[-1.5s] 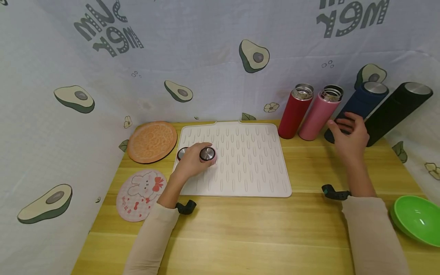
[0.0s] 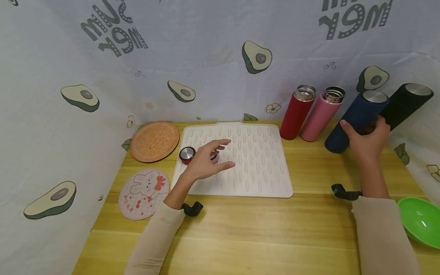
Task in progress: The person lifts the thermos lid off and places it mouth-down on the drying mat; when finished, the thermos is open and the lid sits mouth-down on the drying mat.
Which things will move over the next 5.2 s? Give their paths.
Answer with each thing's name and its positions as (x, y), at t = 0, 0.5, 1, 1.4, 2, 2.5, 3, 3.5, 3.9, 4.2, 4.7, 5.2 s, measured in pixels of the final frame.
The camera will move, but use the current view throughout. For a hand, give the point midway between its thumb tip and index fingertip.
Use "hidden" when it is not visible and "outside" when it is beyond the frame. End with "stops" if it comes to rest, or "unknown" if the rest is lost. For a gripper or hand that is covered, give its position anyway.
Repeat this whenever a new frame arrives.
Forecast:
blue thermos: (353, 125) (329, 131) (288, 144) (276, 152) (276, 156) (277, 158) (279, 157) (280, 153) stops
blue thermos lid: (373, 100) (339, 103) (279, 115) (254, 132) (246, 145) (246, 149) (245, 148) (245, 143) (245, 141) (248, 145) stops
left hand: (240, 153) (247, 152) (254, 144) (261, 138) (263, 148) (262, 152) (260, 150) (258, 141) (257, 139) (256, 147) (255, 145) (258, 148)
right hand: (370, 117) (340, 120) (294, 133) (277, 145) (272, 156) (273, 157) (272, 156) (272, 153) (273, 151) (275, 153) stops

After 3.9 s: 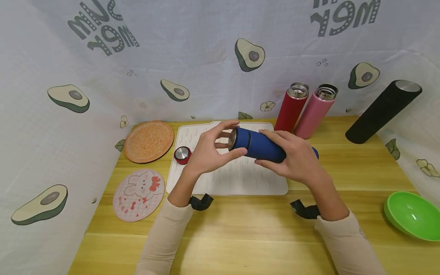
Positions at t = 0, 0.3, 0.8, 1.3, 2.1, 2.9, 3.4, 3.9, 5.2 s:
blue thermos: (276, 149) (276, 151) (277, 152) (278, 151) (279, 150) (280, 151) (279, 151) (279, 152) (299, 125)
left hand: (251, 137) (250, 146) (249, 144) (252, 146) (251, 143) (254, 148) (252, 141) (254, 149) (246, 138)
right hand: (267, 149) (269, 151) (271, 153) (272, 152) (273, 151) (273, 151) (272, 152) (272, 151) (302, 126)

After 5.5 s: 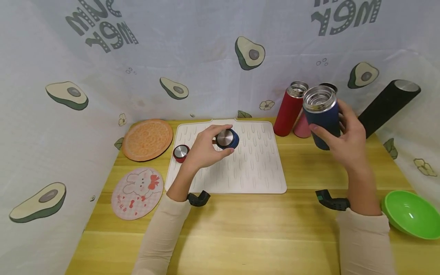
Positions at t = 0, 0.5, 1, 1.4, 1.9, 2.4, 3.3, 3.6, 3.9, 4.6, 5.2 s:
blue thermos: (323, 120) (344, 117) (342, 116) (339, 113) (338, 110) stops
blue thermos lid: (228, 139) (225, 148) (231, 152) (233, 152) (234, 149) (229, 150) stops
black thermos: (380, 112) (380, 112) (380, 112) (380, 112) (380, 112) (380, 112) (380, 112) (381, 110) (379, 112) (371, 119) (327, 130)
black thermos lid: (404, 89) (404, 89) (404, 89) (404, 89) (404, 89) (404, 89) (404, 89) (405, 88) (403, 91) (387, 93) (326, 104)
left hand: (241, 138) (239, 147) (238, 151) (239, 152) (240, 152) (242, 151) (246, 148) (248, 148) (252, 149) (258, 148) (261, 146)
right hand: (332, 111) (360, 107) (360, 105) (356, 103) (356, 102) (366, 106) (397, 107) (397, 108) (396, 108) (384, 114) (335, 123)

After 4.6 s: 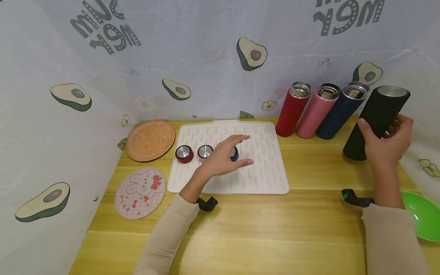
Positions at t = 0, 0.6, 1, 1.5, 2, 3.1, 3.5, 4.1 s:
black thermos: (373, 125) (328, 135) (298, 142) (278, 150) (273, 155) (275, 158) (275, 157) (277, 153)
black thermos lid: (391, 95) (329, 106) (285, 120) (250, 142) (242, 152) (242, 155) (241, 154) (241, 149)
left hand: (260, 149) (263, 148) (263, 148) (259, 145) (262, 153) (261, 158) (260, 157) (258, 148)
right hand: (388, 115) (337, 125) (305, 136) (279, 152) (273, 157) (272, 160) (271, 159) (270, 156)

